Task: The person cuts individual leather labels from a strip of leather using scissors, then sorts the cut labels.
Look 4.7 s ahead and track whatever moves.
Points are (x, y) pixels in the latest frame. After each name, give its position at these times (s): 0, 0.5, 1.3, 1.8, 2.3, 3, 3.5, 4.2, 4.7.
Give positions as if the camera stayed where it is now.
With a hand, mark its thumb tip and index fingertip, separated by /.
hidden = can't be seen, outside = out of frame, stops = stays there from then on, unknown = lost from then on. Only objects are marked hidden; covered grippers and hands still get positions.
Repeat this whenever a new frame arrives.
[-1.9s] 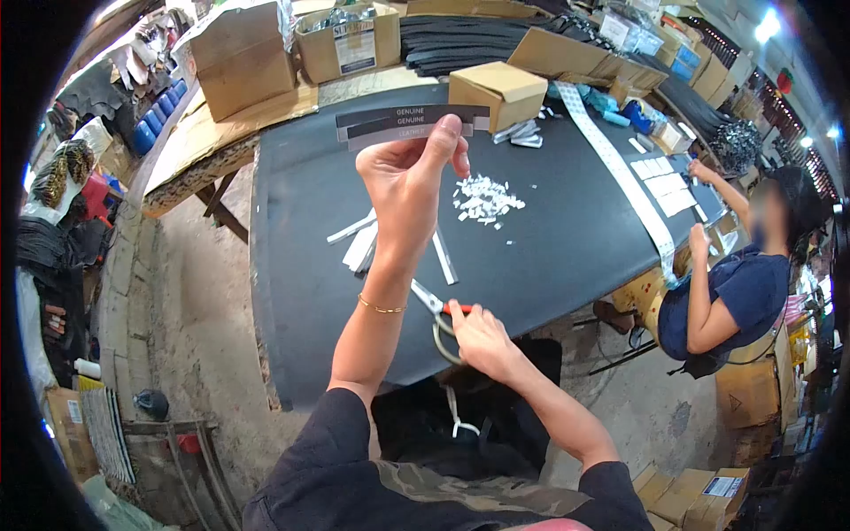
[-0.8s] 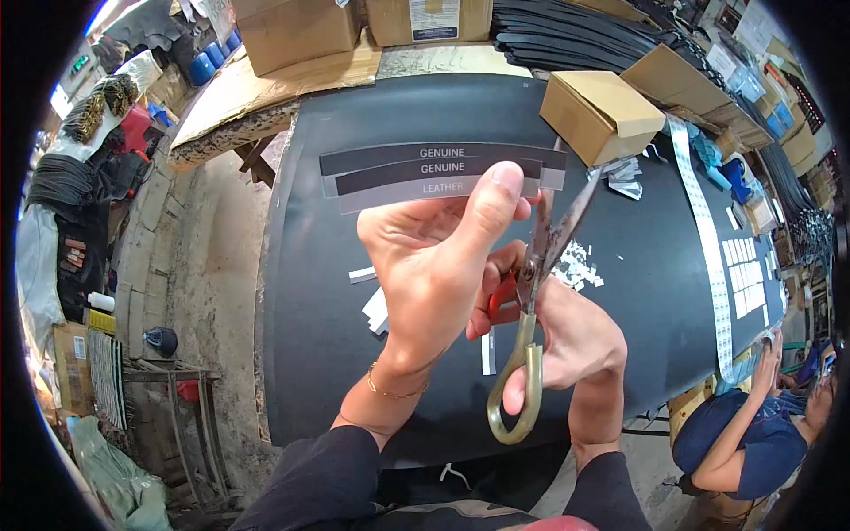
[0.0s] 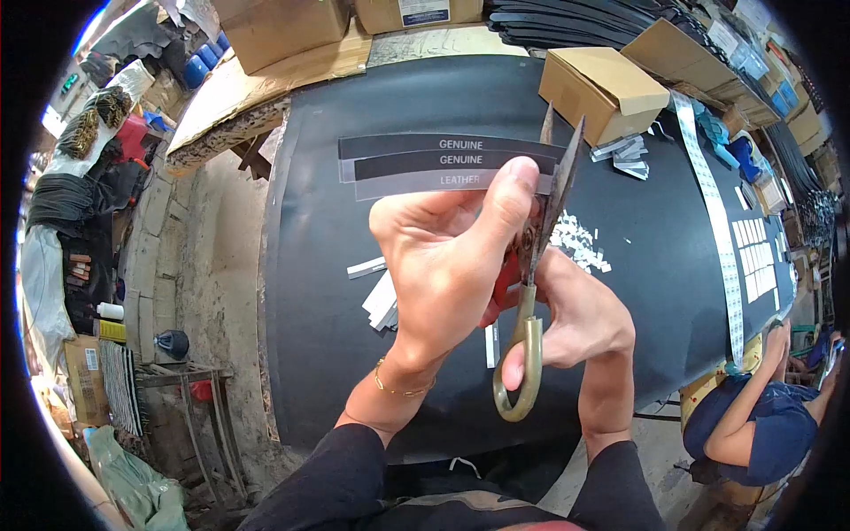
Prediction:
scissors with red and olive handles: (530, 265) (529, 263) (553, 254) (567, 275) (566, 298) (534, 372) stops
short black and gray leather label: (458, 146) (460, 143) (525, 161) (548, 205) (534, 173) (660, 367) (668, 380) (669, 371) (660, 374)
short black and gray leather label: (456, 171) (457, 168) (521, 171) (545, 211) (531, 181) (649, 365) (677, 371) (678, 361) (670, 365)
left hand: (520, 175)/(532, 171) (517, 165)/(528, 179) (554, 179)/(554, 195) (569, 220)/(566, 235) (562, 189)/(562, 198) (630, 385)/(616, 377) (644, 354)/(630, 350) (643, 338)/(642, 323) (645, 340)/(658, 318)
right hand: (493, 385)/(477, 254) (495, 383)/(482, 277) (526, 292)/(521, 261) (553, 282)/(540, 292) (551, 307)/(576, 293) (666, 359)/(686, 237) (716, 396)/(739, 352) (718, 396)/(743, 356) (710, 394)/(729, 353)

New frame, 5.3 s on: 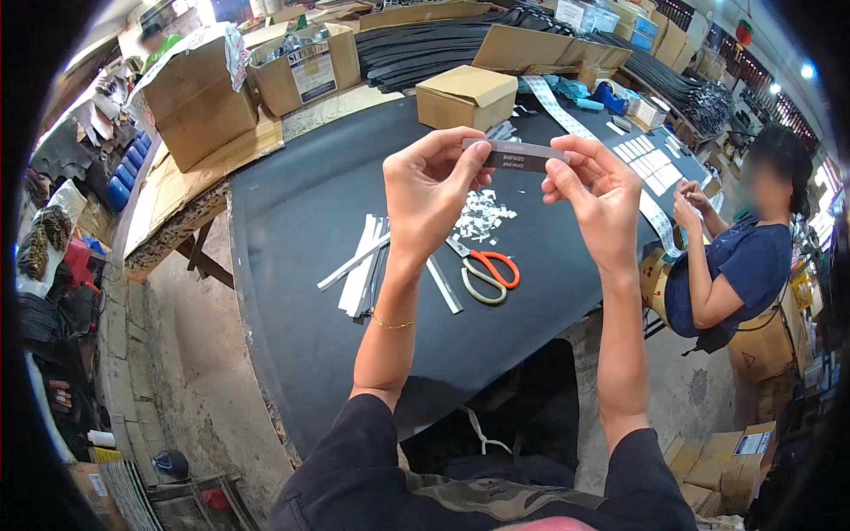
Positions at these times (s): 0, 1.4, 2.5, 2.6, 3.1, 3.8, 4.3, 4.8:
scissors with red and olive handles: (474, 262) (474, 262) (491, 251) (518, 228) (526, 209) (518, 208) stops
short black and gray leather label: (514, 161) (489, 157) (458, 145) (459, 146) (472, 151) (471, 150) (473, 149) hidden
short black and gray leather label: (514, 153) (489, 148) (456, 136) (459, 136) (470, 142) (471, 141) (472, 142) hidden
left hand: (485, 145)/(482, 137) (513, 156)/(519, 157) (482, 140)/(488, 146) (484, 140)/(490, 146) (497, 146)/(501, 155) stops
right hand: (552, 163)/(551, 144) (537, 161)/(539, 134) (498, 274)/(495, 241) (505, 260)/(504, 226) (521, 253)/(508, 214) (500, 256)/(502, 210) (506, 248)/(502, 208) (509, 248)/(502, 208)

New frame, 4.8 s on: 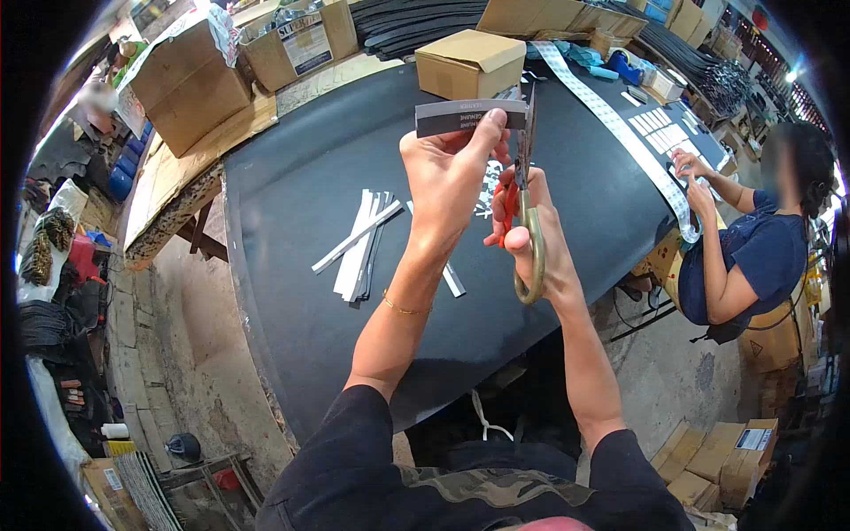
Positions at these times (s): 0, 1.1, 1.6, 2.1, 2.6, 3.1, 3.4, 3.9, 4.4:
scissors with red and olive handles: (522, 190) (519, 192) (484, 233) (479, 245) stops
short black and gray leather label: hidden (464, 119) (457, 116) (489, 135) (525, 133) (516, 140) (452, 99) (436, 101) (482, 132)
short black and gray leather label: hidden (464, 110) (457, 108) (492, 128) (524, 142) (556, 108) (530, 116) (512, 112) (509, 89)
right hand: (511, 242)/(506, 186) (496, 216)/(506, 198) (485, 247)/(501, 224) (499, 131)/(482, 85) (552, 136)/(553, 116) (583, 116)/(586, 111) (548, 116)/(554, 114) (522, 106)/(527, 101) (533, 126)/(508, 105)

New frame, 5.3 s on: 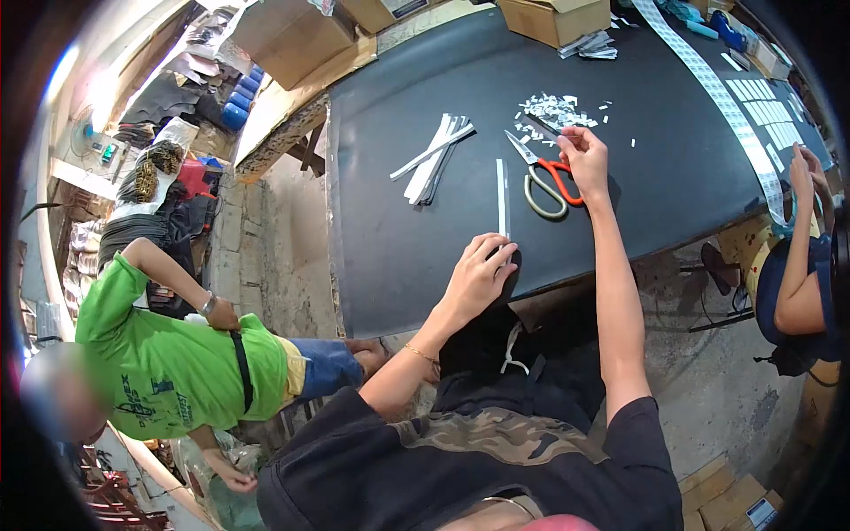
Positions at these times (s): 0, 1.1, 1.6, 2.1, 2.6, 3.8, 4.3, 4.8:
short black and gray leather label: (546, 129) (541, 164) (508, 182) (548, 168) hidden (507, 164) hidden hidden
long gray and black label strip: (503, 210) (480, 222) (494, 210) (499, 255) (503, 231) (494, 216) (469, 170) (404, 153)
long gray and black label strip: (433, 151) (433, 151) (433, 151) (433, 151) (433, 151) (433, 151) (433, 151) (452, 144)
left hand: (512, 266)/(516, 248) (441, 232)/(456, 251) (501, 233)/(474, 216) (499, 190)/(492, 187) (480, 173)/(482, 174) (452, 161)/(454, 162) (411, 147)/(421, 143) (383, 154)/(395, 149)
right hand: (560, 138)/(560, 133) (562, 157)/(564, 151) (528, 174)/(532, 163) (566, 161)/(571, 154) (547, 126)/(551, 119) (524, 161)/(509, 156) (438, 153)/(439, 158) (459, 132)/(476, 126)

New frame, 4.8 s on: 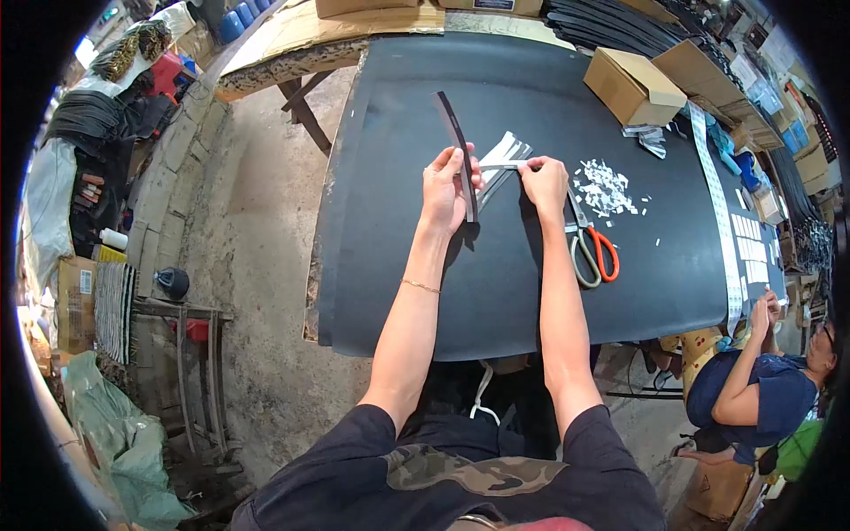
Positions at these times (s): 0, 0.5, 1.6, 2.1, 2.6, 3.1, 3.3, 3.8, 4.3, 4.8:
long gray and black label strip: (461, 154) (432, 153) (454, 158) (449, 156) (480, 163) (497, 199) (501, 201) (505, 201) (463, 145) (524, 190)
long gray and black label strip: (499, 165) (482, 171) (456, 162) (449, 160) (481, 168) (499, 201) (502, 203) (507, 204) (466, 143) (525, 193)
long gray and black label strip: hidden hidden (499, 175) (490, 169) (534, 208) (513, 196) (511, 194) (507, 199) (469, 140) (519, 192)
left hand: (461, 149)/(473, 151) (422, 148)/(437, 139) (448, 130)/(472, 154) (441, 126)/(463, 141) (475, 137)/(499, 161) (511, 168)/(517, 192) (524, 181)/(525, 193) (509, 167)/(523, 187) (460, 134)/(473, 114) (498, 184)/(514, 175)
right hand: (526, 161)/(540, 162) (530, 163)/(533, 165) (511, 161)/(534, 149) (532, 151)/(534, 152) (561, 153)/(553, 150) (522, 148)/(519, 140) (522, 147)/(523, 131) (528, 143)/(519, 144) (513, 169)/(490, 154) (542, 153)/(541, 141)

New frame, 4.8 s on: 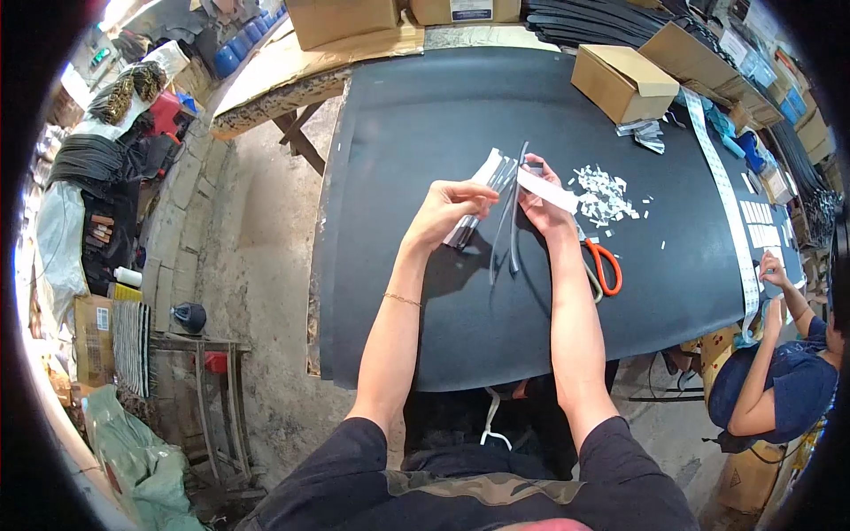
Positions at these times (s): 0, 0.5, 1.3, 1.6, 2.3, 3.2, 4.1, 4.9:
short black and gray leather label: (547, 190) (510, 160) hidden hidden hidden hidden hidden hidden
long gray and black label strip: (513, 210) (516, 205) (494, 226) (485, 232) (486, 233) (495, 235) stops
long gray and black label strip: (514, 212) (517, 208) (496, 228) (486, 233) (487, 234) (495, 237) stops
long gray and black label strip: (507, 212) (512, 207) (492, 226) (486, 231) (487, 232) (496, 234) stops
left hand: (481, 209)/(496, 197) (496, 194)/(479, 170) (497, 184)/(511, 194) (494, 188)/(503, 196) (497, 185)/(502, 190) (495, 186)/(502, 185) (494, 184)/(498, 181) (496, 185)/(497, 179)
right hand: (527, 169)/(525, 155) (541, 162)/(536, 148) (508, 188)/(504, 161) (500, 194)/(492, 163) (504, 174)/(498, 157) (510, 166)/(504, 161) (508, 171)/(501, 165) (509, 173)/(499, 168)

